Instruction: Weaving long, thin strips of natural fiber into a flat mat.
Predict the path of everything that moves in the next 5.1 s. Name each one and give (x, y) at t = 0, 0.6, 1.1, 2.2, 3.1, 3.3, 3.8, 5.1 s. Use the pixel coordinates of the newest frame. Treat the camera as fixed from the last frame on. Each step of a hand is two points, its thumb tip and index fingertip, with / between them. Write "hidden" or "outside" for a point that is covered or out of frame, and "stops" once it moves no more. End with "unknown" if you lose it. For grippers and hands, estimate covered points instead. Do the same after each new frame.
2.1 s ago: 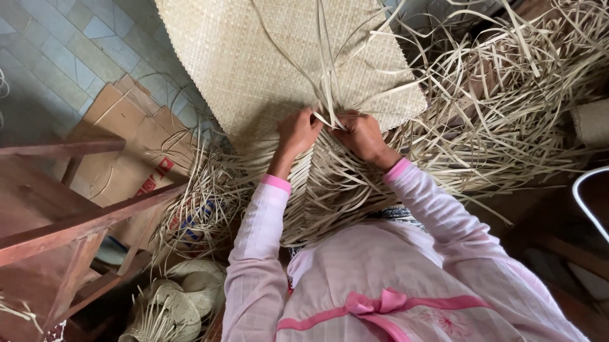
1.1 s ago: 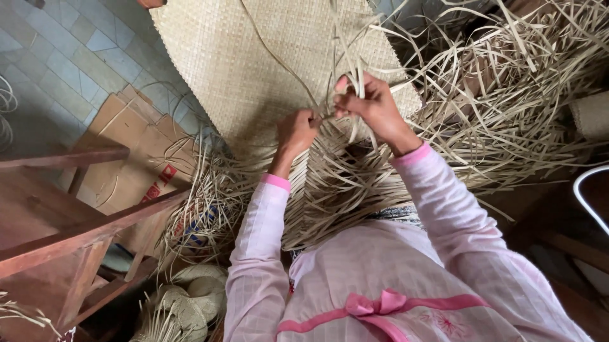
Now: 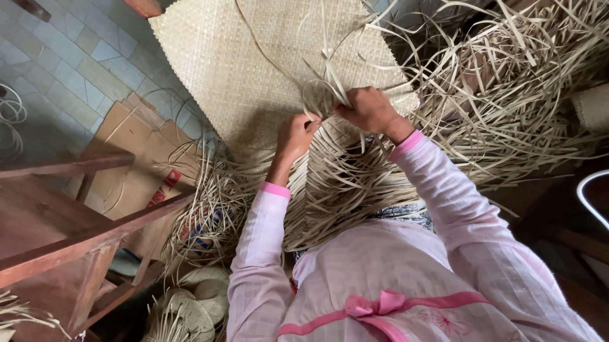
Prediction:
bunch of long fiber strips: (334, 84) (333, 86) (330, 85) (332, 95) (340, 97) (329, 84) (316, 86) (329, 101)
left hand: (317, 126)/(321, 122) (317, 125)/(320, 121) (318, 126)/(324, 124) (319, 126)/(320, 123) (317, 125)/(313, 130) (318, 127)/(315, 127) (318, 127)/(310, 135) (322, 123)/(312, 137)
right hand: (336, 113)/(352, 115) (337, 118)/(347, 117) (333, 115)/(340, 111) (323, 134)/(328, 140) (332, 114)/(333, 119) (314, 114)/(321, 113) (316, 116)/(315, 113) (326, 135)/(344, 141)

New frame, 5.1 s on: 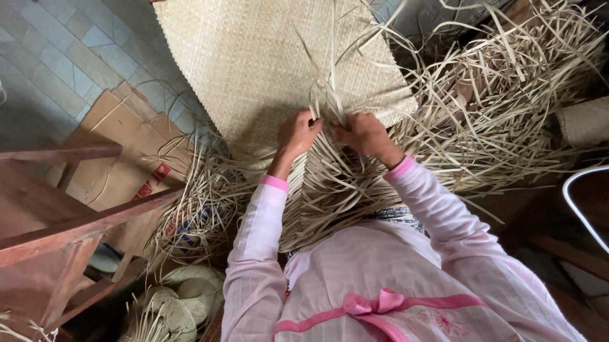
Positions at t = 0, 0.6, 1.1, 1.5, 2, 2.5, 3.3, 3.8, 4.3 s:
bunch of long fiber strips: (332, 95) (336, 99) (337, 83) (328, 80) (317, 84) (316, 83) (317, 86) (325, 79) (333, 95)
left hand: (324, 117)/(313, 131) (325, 119)/(318, 130) (328, 121)/(317, 129) (321, 116)/(307, 131) (321, 123)/(311, 132) (321, 119)/(312, 126) (319, 115)/(314, 120) (321, 120)/(317, 122) (328, 114)/(322, 120)
right hand: (328, 129)/(345, 137) (332, 138)/(334, 140) (318, 104)/(321, 113) (328, 109)/(340, 112) (322, 112)/(325, 110) (323, 114)/(325, 111) (327, 118)/(329, 111) (321, 113)/(331, 111) (331, 132)/(347, 132)

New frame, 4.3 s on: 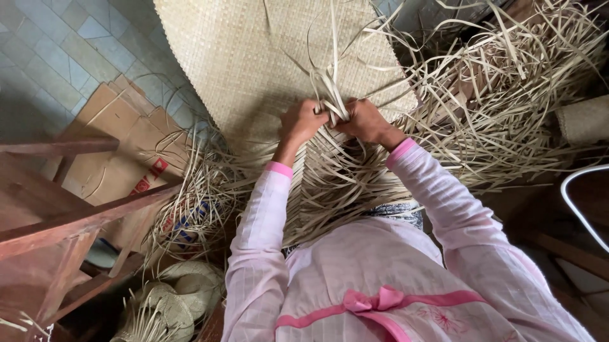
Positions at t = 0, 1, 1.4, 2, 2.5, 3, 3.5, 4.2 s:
bunch of long fiber strips: (332, 93) (338, 90) (332, 89) (339, 86) (332, 89) (336, 77) (323, 85) (326, 82)
right hand: (330, 131)/(346, 131) (330, 123)/(347, 130) (329, 122)/(340, 126) (323, 113)/(337, 122) (315, 119)/(325, 120) (329, 109)/(333, 97) (324, 110)/(331, 106) (325, 116)/(331, 102)

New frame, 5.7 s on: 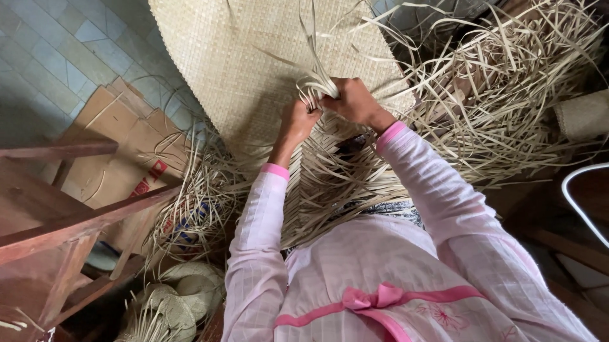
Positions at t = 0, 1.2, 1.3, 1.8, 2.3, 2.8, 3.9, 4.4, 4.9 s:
woven fiber mat: (279, 78) (277, 77) (276, 75) (277, 76) (276, 74) (276, 72) (280, 78) (308, 78) (308, 78)
bunch of long fiber strips: (322, 82) (350, 93) (349, 90) (341, 90) (340, 90) (374, 84) (441, 84) (425, 88) (414, 90)
left hand: (323, 112)/(319, 111) (324, 118)/(323, 112) (323, 117)/(323, 112) (320, 113)/(321, 110) (319, 114)/(321, 110) (322, 111)/(324, 106) (328, 116)/(300, 66) (396, 94)/(412, 93) (356, 46)/outside
right hand: (321, 105)/(327, 101) (386, 199)/(385, 166) (386, 200)/(383, 172) (386, 214)/(382, 205) (358, 238)/(361, 239) (347, 106)/(357, 71) (537, 72)/(496, 70) (482, 69)/(466, 78) (470, 81)/(451, 78)

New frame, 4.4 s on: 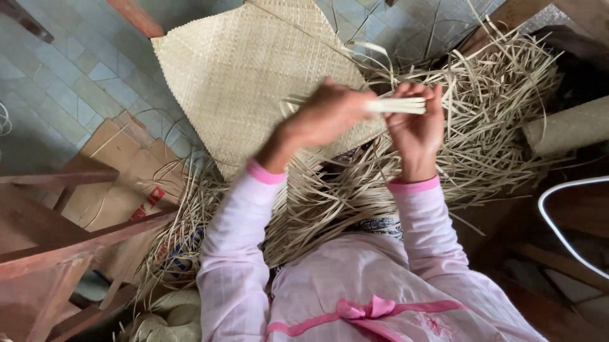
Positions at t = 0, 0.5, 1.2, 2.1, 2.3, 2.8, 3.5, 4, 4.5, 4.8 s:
bunch of long fiber strips: (392, 105) (384, 108) (404, 99) (312, 93) (314, 86) (320, 18) (312, 58) (361, 83) (332, 35) (333, 53)
left hand: (365, 111)/(380, 110) (326, 72)/(299, 7) (388, 166)/(408, 99) (281, 102)/(282, 109) (281, 96)/(276, 99) (297, 30)/(303, 8) (236, 55)/(246, 38) (346, 81)/(349, 74) (286, 35)/(287, 13) (298, 51)/(293, 40)
right hand: (442, 88)/(428, 96) (433, 99)/(415, 96) (362, 104)/(376, 87) (385, 96)/(353, 97) (422, 105)/(345, 112) (398, 97)/(419, 72) (445, 141)/(429, 109) (345, 126)/(354, 42) (371, 121)/(375, 122) (390, 107)/(394, 107)

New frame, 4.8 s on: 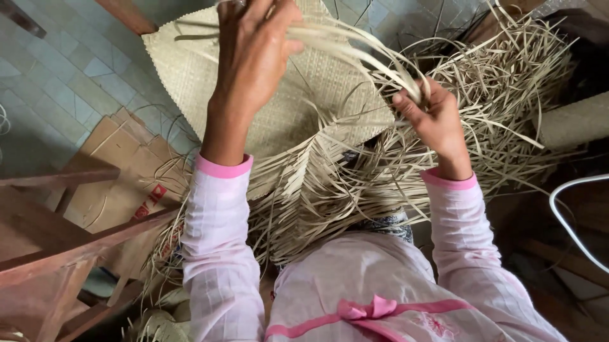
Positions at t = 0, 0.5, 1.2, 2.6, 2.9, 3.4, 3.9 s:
bunch of long fiber strips: (338, 43) (365, 25) (353, 46) (373, 34) (405, 94) outside (262, 20)
left hand: (301, 40)/(296, 28) (336, 38)/(334, 31) outside (359, 68)/(364, 60) (384, 107)/(381, 104) outside (285, 62)/(261, 12)
right hand: (396, 100)/(400, 100) (417, 74)/(507, 30) (488, 158)/(489, 151) (449, 90)/(429, 77) (441, 86)/(425, 69) (484, 110)/(472, 109) (361, 150)/(362, 148)

